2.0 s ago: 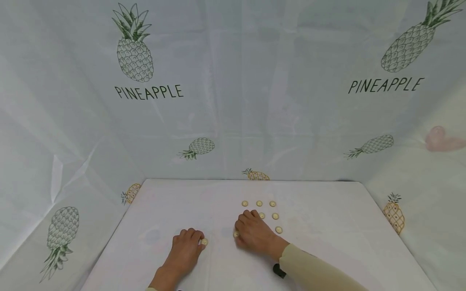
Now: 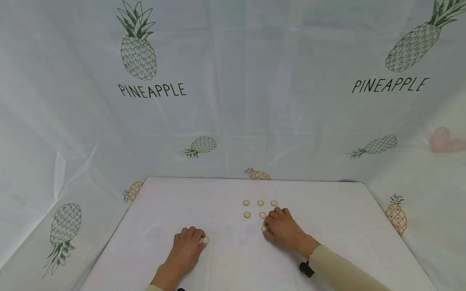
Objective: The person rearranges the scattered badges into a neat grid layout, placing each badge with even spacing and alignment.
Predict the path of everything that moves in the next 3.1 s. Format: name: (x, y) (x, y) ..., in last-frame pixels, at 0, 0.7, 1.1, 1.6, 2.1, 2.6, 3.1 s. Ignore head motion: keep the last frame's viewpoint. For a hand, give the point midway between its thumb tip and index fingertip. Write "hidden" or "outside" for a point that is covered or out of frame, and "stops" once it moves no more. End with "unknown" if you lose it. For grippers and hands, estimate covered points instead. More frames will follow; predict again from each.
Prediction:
small round yellow badge: (205, 240) (205, 240) (205, 240) (206, 240) (219, 235) (235, 230) (246, 229)
left hand: (204, 247) (204, 247) (204, 247) (205, 246) (217, 239) (234, 233) (244, 233)

